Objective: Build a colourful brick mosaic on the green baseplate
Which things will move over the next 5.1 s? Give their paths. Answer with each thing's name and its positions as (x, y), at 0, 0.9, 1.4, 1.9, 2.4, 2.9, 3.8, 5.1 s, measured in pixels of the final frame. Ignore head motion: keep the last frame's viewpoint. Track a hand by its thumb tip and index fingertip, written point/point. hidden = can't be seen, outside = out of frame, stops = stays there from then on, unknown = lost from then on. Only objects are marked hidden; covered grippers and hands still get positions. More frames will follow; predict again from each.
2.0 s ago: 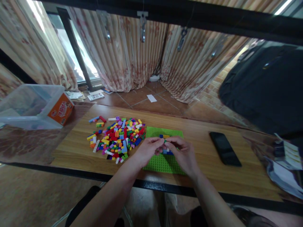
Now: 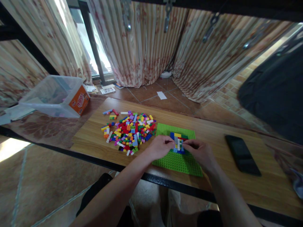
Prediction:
dark blue brick: (148, 137) (148, 137) (148, 137) (148, 137) (148, 137) (148, 137) (147, 142) (185, 143)
left hand: (174, 144)/(176, 149) (174, 144)/(176, 148) (171, 139)/(173, 142) (146, 118)/(148, 120) (139, 116)/(142, 118) (144, 120)/(146, 123) (150, 121)/(149, 124) (168, 140)/(170, 138)
right hand: (182, 144)/(182, 146) (182, 145)/(181, 145) (183, 145)/(181, 145) (161, 149)/(160, 152) (148, 144)/(147, 142) (149, 141)/(146, 137) (148, 145)/(146, 141) (188, 141)/(185, 142)

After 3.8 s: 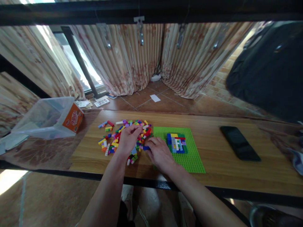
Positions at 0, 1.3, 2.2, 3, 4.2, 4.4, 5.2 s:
dark blue brick: (146, 148) (183, 142) stops
left hand: (145, 127)/(145, 130) (166, 142)/(168, 140) (166, 142)/(168, 140) (167, 144)/(168, 140) stops
right hand: (147, 151)/(144, 148) (185, 140)/(182, 141) (184, 139)/(183, 141) (185, 138)/(185, 145) (182, 137)/(185, 144) stops

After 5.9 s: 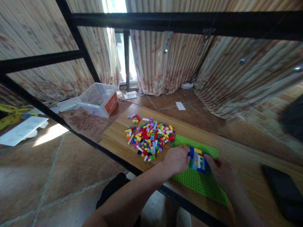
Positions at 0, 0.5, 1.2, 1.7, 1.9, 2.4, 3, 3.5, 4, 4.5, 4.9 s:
long red brick: hidden (170, 133) (206, 152) (219, 166) (214, 168) (211, 165) stops
left hand: (189, 158)/(189, 156) (170, 141)/(172, 136) (201, 156)/(204, 154) (197, 152)/(199, 149) (189, 151)/(190, 146) (189, 154)/(190, 147) (187, 155)/(190, 149) (188, 155)/(190, 147) (188, 150)/(191, 142) (153, 118)/(154, 114) (136, 134)/(140, 135)
right hand: (205, 156)/(208, 164) (205, 156)/(207, 164) (210, 153)/(203, 157) (220, 164)/(214, 170) (214, 164)/(208, 167) (209, 159)/(205, 161) (205, 158)/(208, 163) (215, 152)/(216, 164) (201, 153)/(198, 158) (161, 164)/(158, 165) (144, 172)/(139, 168)

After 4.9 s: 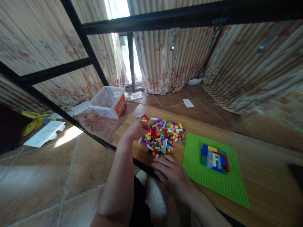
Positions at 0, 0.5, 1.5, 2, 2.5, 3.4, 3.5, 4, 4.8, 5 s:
small light blue brick: hidden hidden (178, 134) (206, 146) (232, 159) (224, 165) (224, 165) (225, 166) stops
left hand: (146, 133)/(150, 134) (151, 135)/(154, 133) (179, 135)/(179, 134) (209, 148)/(204, 145) (207, 152)/(208, 150) (206, 155)/(207, 154) (206, 155)/(207, 154) (205, 154)/(207, 155) (216, 172)/(223, 165) (218, 172)/(222, 165)
right hand: (156, 170)/(151, 166) (165, 161)/(159, 156) (187, 150)/(183, 145) (207, 149)/(203, 142) (233, 162)/(228, 158) (224, 168)/(219, 163) (226, 167)/(221, 162) (226, 165)/(227, 166) stops

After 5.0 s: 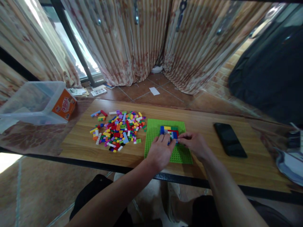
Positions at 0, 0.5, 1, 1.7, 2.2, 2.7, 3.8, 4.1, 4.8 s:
left hand: (172, 147)/(175, 140) (172, 147)/(176, 139) (151, 128)/(152, 121) (160, 137)/(162, 131) (160, 138)/(161, 131) (161, 139)/(162, 132) (162, 141)/(162, 132) (161, 141)/(163, 130) (162, 142)/(163, 129)
right hand: (176, 139)/(178, 139) (179, 136)/(179, 138) (181, 128)/(181, 129) (175, 129)/(174, 131) (175, 130)/(173, 131) (174, 131)/(172, 133) (180, 128)/(178, 129) (179, 131)/(178, 131) (169, 125)/(172, 119)

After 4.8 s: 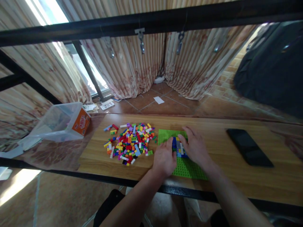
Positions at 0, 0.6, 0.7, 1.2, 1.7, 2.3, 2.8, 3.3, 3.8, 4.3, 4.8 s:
thin yellow brick: hidden hidden hidden hidden hidden hidden (172, 143) (170, 144) (172, 145) (176, 147) (177, 147)
left hand: (175, 153)/(174, 139) (176, 156)/(173, 139) (176, 156)/(173, 139) (174, 155)/(170, 135) (175, 154)/(172, 134) (142, 129)/(142, 126) (169, 141)/(170, 138) (167, 145)/(170, 144) (167, 146)/(171, 145) (172, 148)/(176, 147) (172, 148)/(175, 148)
right hand: (180, 135)/(181, 128) (174, 137)/(177, 131) (174, 137)/(176, 131) (173, 136)/(175, 130) (174, 136)/(176, 130) (206, 129)/(200, 129) (202, 136)/(197, 136) (198, 140)/(192, 141) (199, 141)/(193, 141) (192, 143)/(188, 142) (183, 145)/(183, 144)

